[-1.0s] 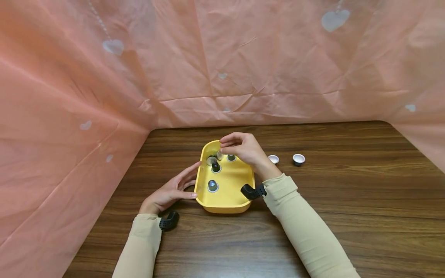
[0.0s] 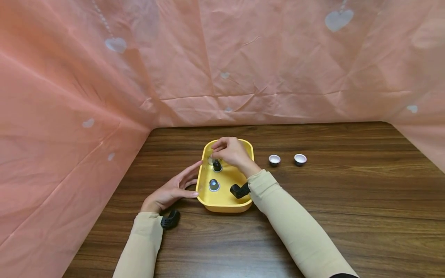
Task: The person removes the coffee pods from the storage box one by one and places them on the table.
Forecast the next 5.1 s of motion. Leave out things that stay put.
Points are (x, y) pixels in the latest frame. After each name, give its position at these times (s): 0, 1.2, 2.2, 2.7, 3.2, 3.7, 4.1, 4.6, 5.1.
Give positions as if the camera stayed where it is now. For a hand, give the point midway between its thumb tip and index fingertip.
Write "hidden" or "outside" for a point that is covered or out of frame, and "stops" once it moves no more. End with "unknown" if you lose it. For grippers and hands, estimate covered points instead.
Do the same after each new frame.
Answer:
right hand: (215, 153) (215, 160) (217, 163) (217, 162) (216, 162) (216, 161) (215, 165) (216, 162) (221, 160)

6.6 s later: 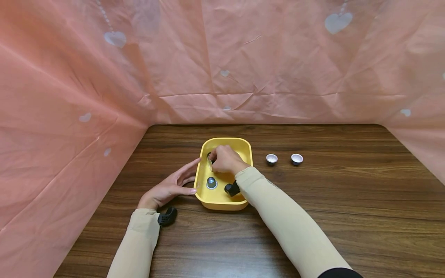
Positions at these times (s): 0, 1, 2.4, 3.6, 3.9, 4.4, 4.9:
dark coffee pod with white rim: (211, 161) (211, 162) (208, 141) (240, 135) (248, 137) (256, 143) (266, 143)
right hand: (216, 165) (216, 166) (210, 142) (242, 137) (250, 138) (258, 144) (267, 144)

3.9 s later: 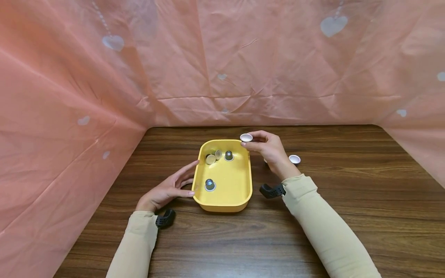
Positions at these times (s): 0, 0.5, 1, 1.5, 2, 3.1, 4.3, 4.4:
dark coffee pod with white rim: (246, 139) (254, 145) (264, 145) (287, 143) (311, 146) (316, 154) (314, 160) (314, 160)
right hand: (248, 140) (255, 145) (265, 145) (288, 143) (312, 147) (315, 153) (315, 160) (316, 160)

